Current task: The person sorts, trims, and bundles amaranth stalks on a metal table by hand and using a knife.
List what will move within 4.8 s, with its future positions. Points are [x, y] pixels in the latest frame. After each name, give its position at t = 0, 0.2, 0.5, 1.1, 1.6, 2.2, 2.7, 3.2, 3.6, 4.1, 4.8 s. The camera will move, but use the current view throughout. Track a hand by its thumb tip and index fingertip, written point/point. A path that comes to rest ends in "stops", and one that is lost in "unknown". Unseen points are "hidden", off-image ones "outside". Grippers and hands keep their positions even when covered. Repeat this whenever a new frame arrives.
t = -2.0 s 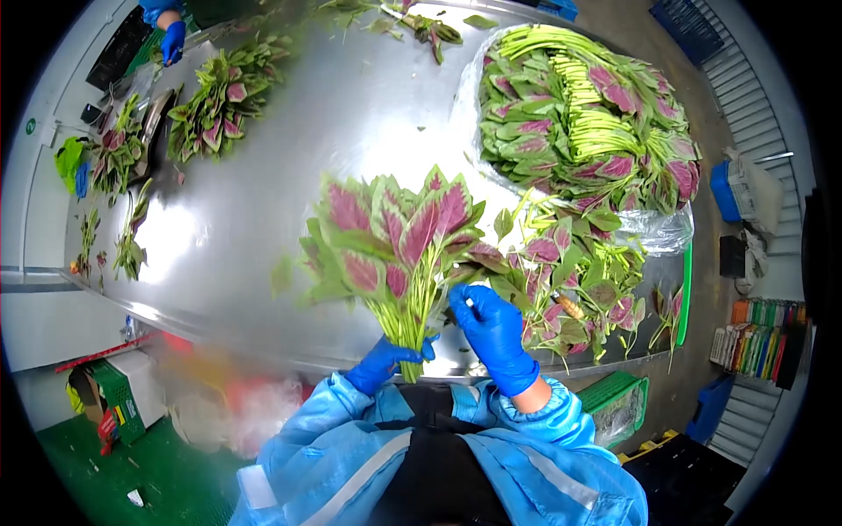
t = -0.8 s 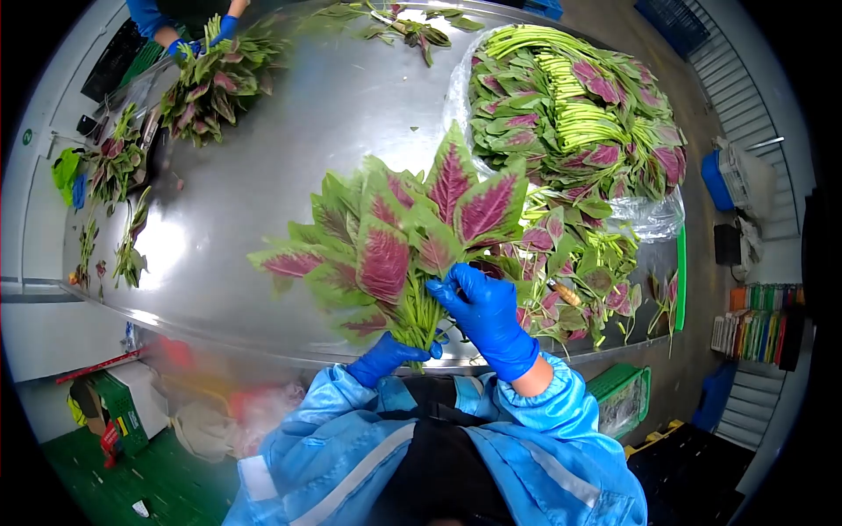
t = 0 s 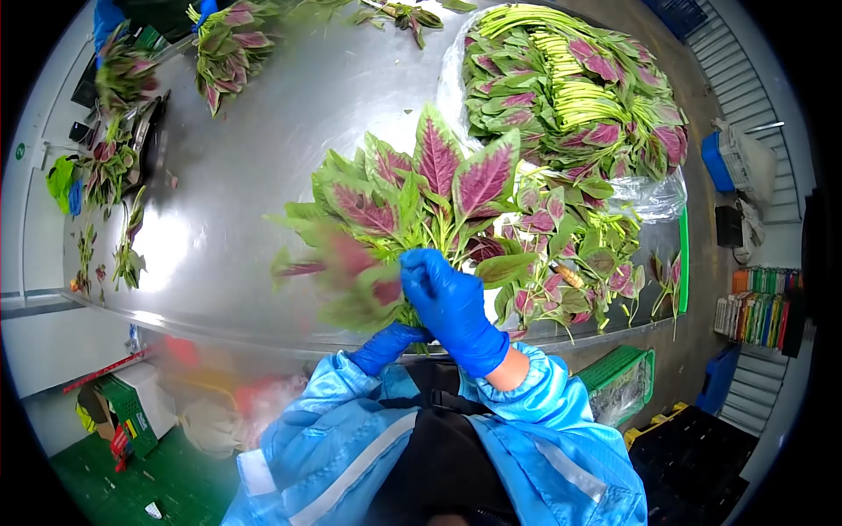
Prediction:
leafy red-green amaranth bunch: [401, 230] [394, 227] [397, 227] [371, 212] [359, 189] [340, 187] [337, 183] [328, 183] [331, 183] stops
left hand: [431, 328]/[432, 300] [429, 328]/[434, 311] [425, 322]/[434, 311] [392, 302]/[398, 280] [276, 168]/[285, 147] [271, 182]/[282, 160] [272, 177]/[279, 161] [268, 176]/[280, 154] stops
right hand: [406, 279]/[406, 261] [412, 267]/[417, 252] [413, 260]/[418, 248] [425, 256]/[421, 260] [512, 223]/[506, 229] [515, 218]/[504, 224] [433, 184]/[432, 175] [318, 139]/[314, 138] [325, 142]/[328, 139] [392, 107]/[399, 103] [347, 120]/[341, 120]

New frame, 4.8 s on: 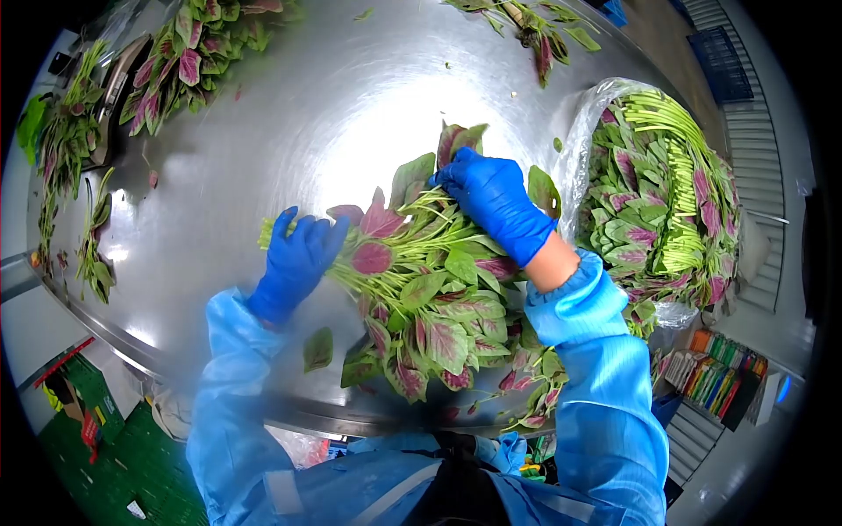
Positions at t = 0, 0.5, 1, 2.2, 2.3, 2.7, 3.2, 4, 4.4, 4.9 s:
leafy red-green amaranth bunch: [410, 263] [417, 267] [412, 273] [312, 126] [302, 114] [330, 139] stops
curved knife with wooden handle: hidden hidden hidden hidden hidden hidden hidden [594, 377] [639, 375] [597, 378]
large green leaf with holes: [543, 192] [543, 192] [543, 192] [543, 192] [543, 192] [527, 218] [510, 343] [519, 343] stops
left hand: [316, 240]/[348, 216] [320, 237]/[351, 217] [322, 236]/[357, 215] [218, 120]/[234, 96] [207, 114]/[219, 94] [214, 181]/[195, 139] [445, 397]/[447, 366] [524, 407]/[553, 381] [603, 414]/[627, 397] [552, 287]/[557, 259]
right hand: [451, 185]/[442, 180] [574, 227]/[577, 222] [420, 203]/[411, 205] [587, 309]/[589, 298] [573, 305]/[578, 295] [528, 207]/[530, 175] [492, 376]/[490, 353] [596, 388]/[609, 376] [638, 389]/[644, 381] [715, 284]/[738, 266]

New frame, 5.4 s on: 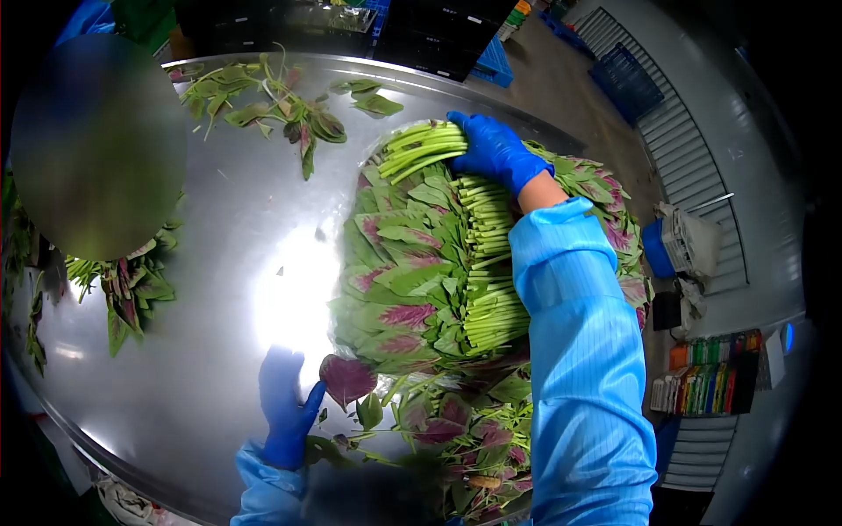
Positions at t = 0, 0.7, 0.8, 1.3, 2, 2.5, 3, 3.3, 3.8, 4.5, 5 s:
long-stemmed amaranth bunch: [513, 158] [520, 137] [520, 136] [524, 151] [580, 145] [539, 373] [251, 456] [266, 472] [208, 496] [307, 501] [312, 492]
curved knife with wooden handle: [474, 480] [474, 480] [474, 480] [474, 480] [474, 480] [474, 480] [474, 480] [474, 480] [470, 473] [383, 504] [363, 491]
left hand: [320, 384]/[300, 356] [310, 378]/[304, 349] [307, 380]/[305, 350] [306, 379]/[306, 350] [310, 380]/[300, 358] [317, 399]/[297, 361] [192, 451]/[207, 417] [206, 451]/[216, 412] [189, 502]/[203, 460] outside/[362, 518] [361, 525]/[362, 505]
right hand: [454, 164]/[452, 116] [469, 134]/[467, 111] [469, 136]/[466, 111] [461, 143]/[456, 118] [575, 82]/[594, 60] unknown

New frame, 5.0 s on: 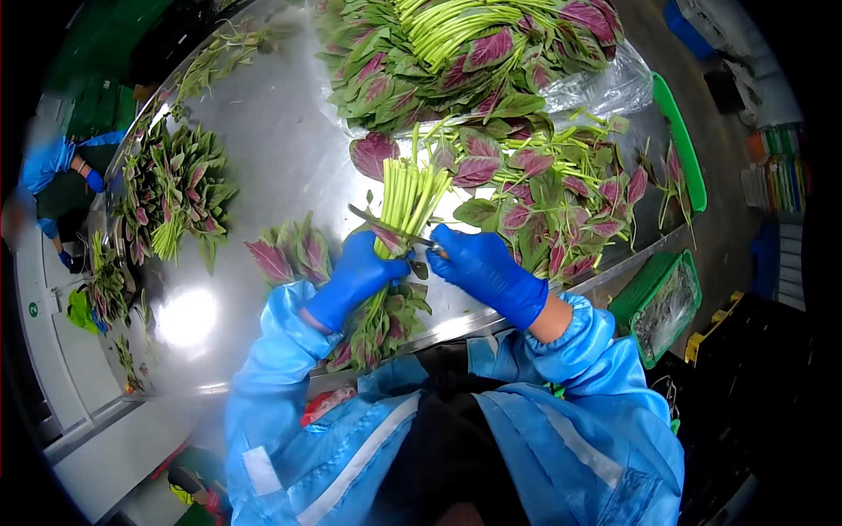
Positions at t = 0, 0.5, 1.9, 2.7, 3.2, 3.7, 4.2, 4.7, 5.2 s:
long-stemmed amaranth bunch: [375, 270] [297, 291] [317, 337] [317, 341] [303, 334] [293, 361] [335, 370] [349, 381] [351, 372]
curved knife with wooden handle: [405, 235] [449, 213] [380, 241] stops
left hand: [406, 265]/[404, 245] [282, 268]/[282, 237] [261, 311]/[297, 299] [303, 337]/[315, 324] [287, 330]/[298, 314] [291, 395]/[297, 343] [337, 412]/[343, 358] [356, 421]/[359, 357] [361, 415]/[363, 354]
right hand: [437, 261]/[445, 249] [462, 245]/[471, 233] [332, 319]/[330, 301] [314, 322]/[315, 300] [298, 307]/[302, 304] [308, 396]/[303, 374] [378, 354]/[370, 337] [375, 343]/[393, 329] [373, 359]/[366, 337]

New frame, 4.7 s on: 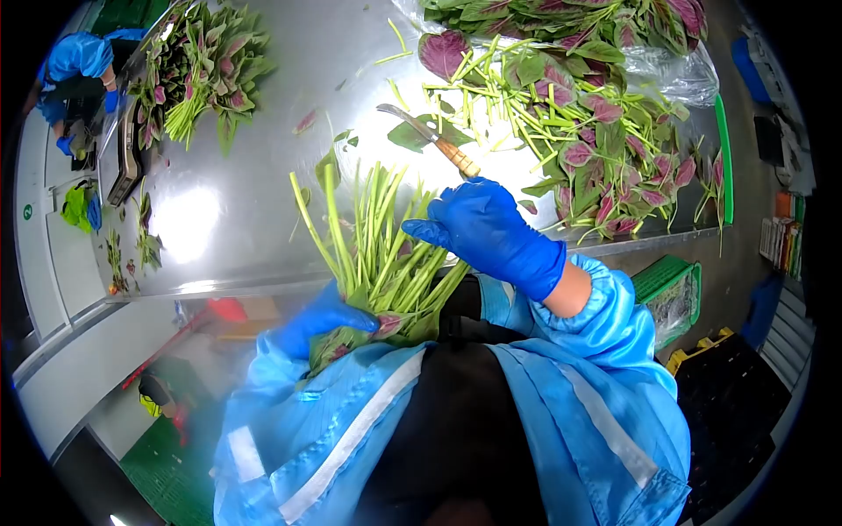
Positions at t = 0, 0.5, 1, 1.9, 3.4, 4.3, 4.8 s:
long-stemmed amaranth bunch: [379, 279] [380, 270] [385, 266] [382, 274] [396, 282] stops
left hand: [380, 330]/[395, 253] [385, 325]/[396, 253] [382, 315]/[392, 245] [370, 316]/[369, 263] [375, 325]/[389, 267] [379, 335]/[382, 268] [381, 333]/[380, 274]
right hand: [420, 237]/[442, 227] [411, 258]/[405, 232] [428, 186]/[432, 186] [448, 250]/[452, 250] [517, 166]/[513, 167] [503, 210]/[521, 144] [454, 218]/[463, 211]

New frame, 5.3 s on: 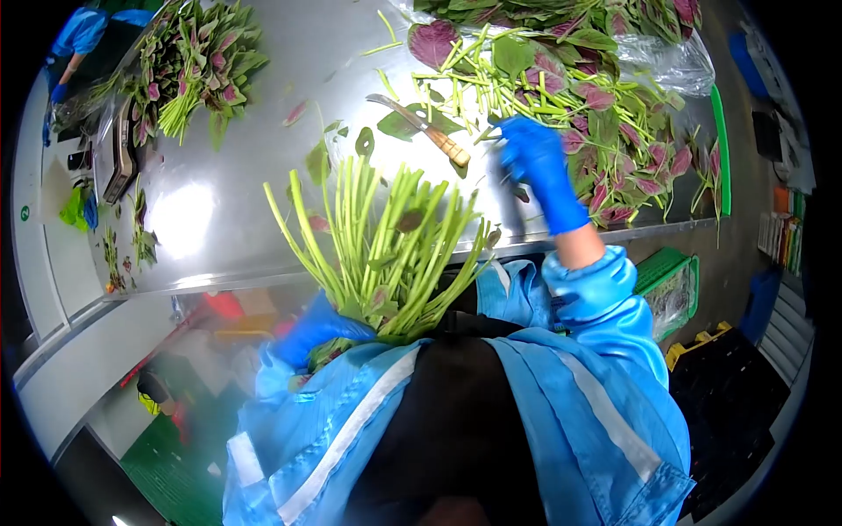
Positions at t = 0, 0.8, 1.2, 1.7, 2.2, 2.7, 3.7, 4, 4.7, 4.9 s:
long-stemmed amaranth bunch: [375, 276] [390, 272] [403, 275] [401, 283] [399, 275] [393, 276] [413, 299] [409, 296] [406, 277] [409, 271]
left hand: [376, 336]/[376, 261] [385, 326]/[394, 257] [391, 331]/[403, 260] [399, 325]/[414, 274] [387, 320]/[399, 268] [362, 320]/[364, 272] [399, 335]/[414, 275] [354, 311]/[382, 264] [379, 312]/[400, 265] [380, 313]/[401, 266]
right hand: [499, 136]/[495, 138] [492, 104]/[479, 87] [398, 210]/[412, 157] [409, 262]/[413, 243] [499, 101]/[492, 94] [478, 185]/[467, 192] [378, 251]/[342, 236] [380, 263]/[380, 258] [443, 226]/[419, 180] [488, 150]/[471, 135]

